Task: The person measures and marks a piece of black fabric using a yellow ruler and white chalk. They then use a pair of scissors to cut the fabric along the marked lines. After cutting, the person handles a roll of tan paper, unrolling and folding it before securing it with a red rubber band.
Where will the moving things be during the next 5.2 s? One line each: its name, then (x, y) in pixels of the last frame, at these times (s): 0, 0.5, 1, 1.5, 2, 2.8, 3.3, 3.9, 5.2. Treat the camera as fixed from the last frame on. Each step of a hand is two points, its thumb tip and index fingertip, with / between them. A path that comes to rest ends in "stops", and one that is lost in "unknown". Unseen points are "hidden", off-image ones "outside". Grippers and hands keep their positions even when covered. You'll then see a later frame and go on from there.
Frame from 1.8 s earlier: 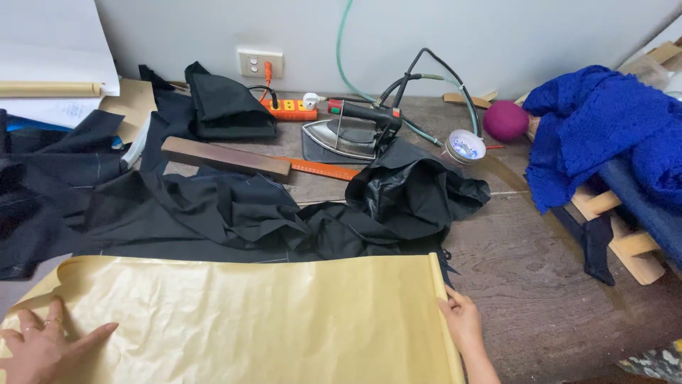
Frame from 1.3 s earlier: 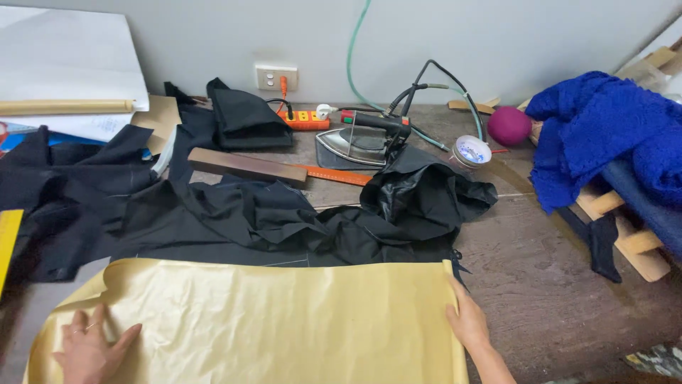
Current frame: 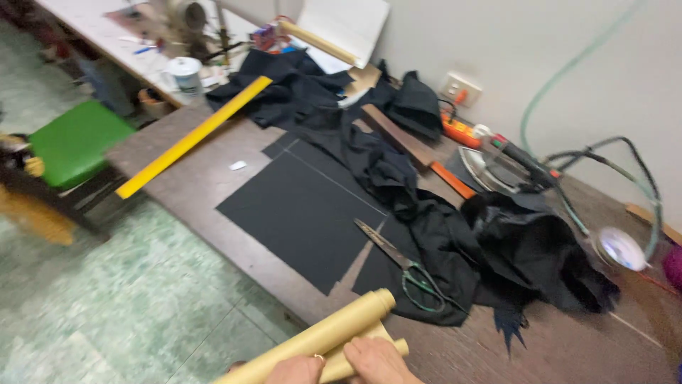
tan paper roll: (325, 339) (244, 351) (131, 365) (58, 350) (73, 288) (167, 222) (206, 201) (248, 165) (277, 80)
left hand: (324, 366)/(317, 374) outside (109, 372)/outside (27, 334)/outside (48, 277)/outside (144, 202)/(104, 211) (190, 179)/(150, 176) (236, 146)/(204, 124) (260, 16)/(242, 6)
right hand: (351, 376)/(356, 360) (245, 383)/(270, 348) (153, 353)/(198, 315) (98, 319)/(135, 282) (114, 274)/(156, 241) (197, 204)/(244, 193) (242, 188)/(281, 178) (292, 158)/(326, 164) (329, 56)/(360, 52)

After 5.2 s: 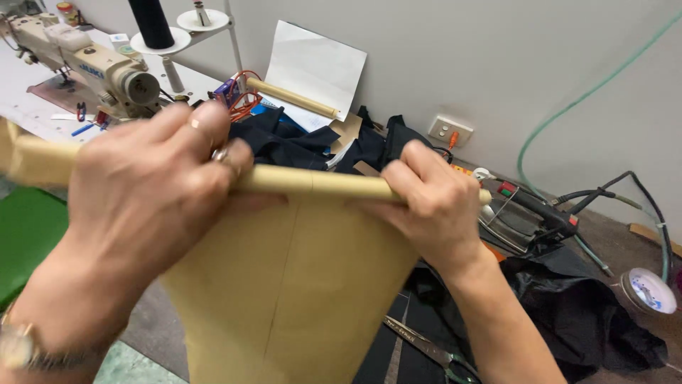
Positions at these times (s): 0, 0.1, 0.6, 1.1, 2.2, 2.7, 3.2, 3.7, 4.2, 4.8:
tan paper roll: (293, 256) (295, 286) (294, 316) (312, 315) outside outside outside outside outside outside
left hand: (258, 175)/(229, 166) (270, 247)/(224, 237) (280, 271)/(246, 262) (300, 288)/(269, 267) (325, 362)/(319, 328) (226, 312)/(250, 287) (239, 327)/(242, 305) (227, 323)/(241, 310) (221, 310)/(240, 307) (228, 354)/(239, 356)
right hand: (353, 198)/(396, 193) (344, 258)/(382, 242) (337, 282)/(367, 274) (359, 301)/(398, 293) outside outside outside outside outside outside

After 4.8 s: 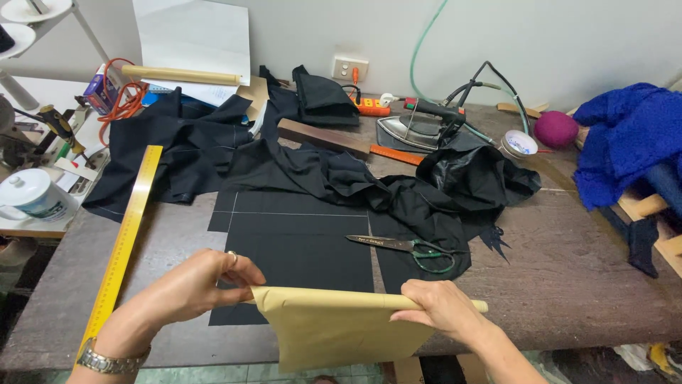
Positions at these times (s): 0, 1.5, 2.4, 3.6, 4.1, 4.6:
tan paper roll: (346, 322) (346, 324) (335, 328) (342, 327) (328, 329) (318, 317)
left hand: (254, 297)/(263, 296) (321, 319)/(299, 292) (315, 315)/(279, 317) (329, 326)/(295, 308) (322, 310)/(277, 321) (318, 308)/(295, 285)
right hand: (392, 318)/(422, 305) (379, 322)/(409, 307) (385, 320)/(407, 307) (382, 329)/(413, 317) (361, 320)/(386, 307) (354, 297)/(383, 299)

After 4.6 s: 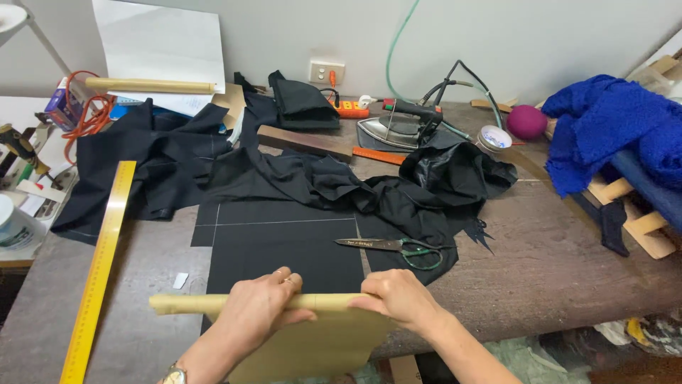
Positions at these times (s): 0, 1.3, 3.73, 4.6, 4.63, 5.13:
tan paper roll: (314, 325) (441, 233) (379, 210) (226, 317) (230, 316) (197, 356)
red rubber band: (519, 144) (519, 144) (504, 180) (270, 190) (258, 192) (248, 251)
left hand: (314, 317)/(289, 295) (442, 217)/(406, 213) (371, 228)/(357, 232) (221, 362)/(188, 365) (222, 361)/(188, 364) outside
right hand: (350, 302)/(378, 302) (469, 212)/(485, 203) (522, 162)/(515, 160) (272, 220)/(259, 196) (261, 227)/(250, 200) (247, 233)/(242, 218)

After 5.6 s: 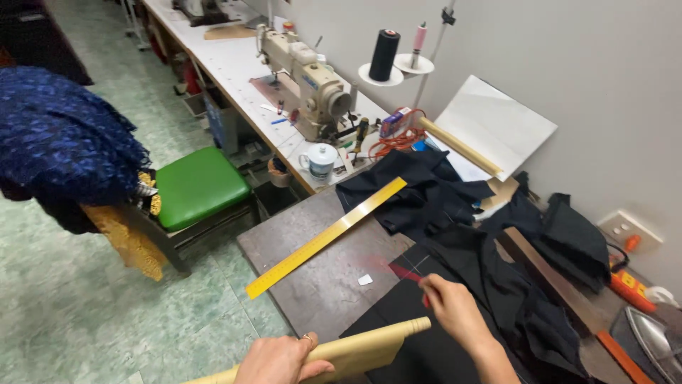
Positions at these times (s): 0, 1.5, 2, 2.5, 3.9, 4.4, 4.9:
tan paper roll: (336, 356) (342, 366) (341, 370) (336, 368) (338, 350) (343, 347) (337, 357)
red rubber band: (408, 275) (436, 353) (436, 353) (436, 353) hidden hidden hidden
left hand: (333, 367)/(301, 352) (341, 376)/(308, 365) (343, 379)/(310, 367) (343, 378)/(311, 362) (355, 367)/(316, 351) (358, 364)/(324, 343) (354, 368)/(310, 356)

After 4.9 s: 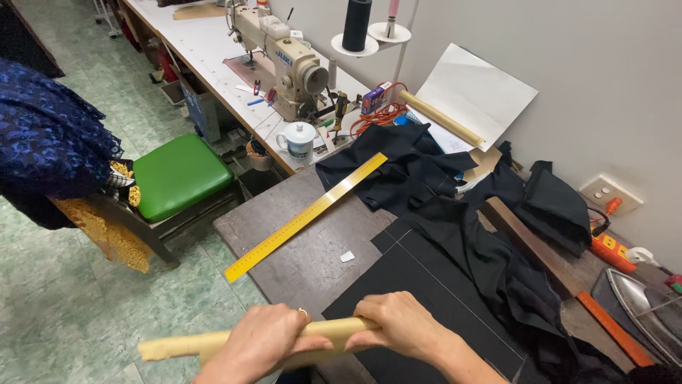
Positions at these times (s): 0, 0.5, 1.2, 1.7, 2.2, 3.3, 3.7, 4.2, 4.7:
tan paper roll: (314, 336) (314, 322) (314, 327) (311, 320) (311, 319) (309, 325) (310, 323) (313, 323) (311, 328)
left hand: (332, 346)/(288, 337) (323, 342)/(299, 319) (331, 349)/(296, 328) (325, 339)/(295, 322) (329, 335)/(291, 317) (328, 342)/(288, 330) (329, 341)/(288, 331) (326, 342)/(299, 322) (328, 350)/(300, 333)
right hand: (345, 348)/(366, 325) (347, 332)/(371, 319) (343, 327)/(368, 325) (342, 327)/(370, 318) (342, 324)/(356, 307) (340, 339)/(347, 311) (339, 332)/(349, 309) (341, 329)/(373, 322) (339, 343)/(354, 319)

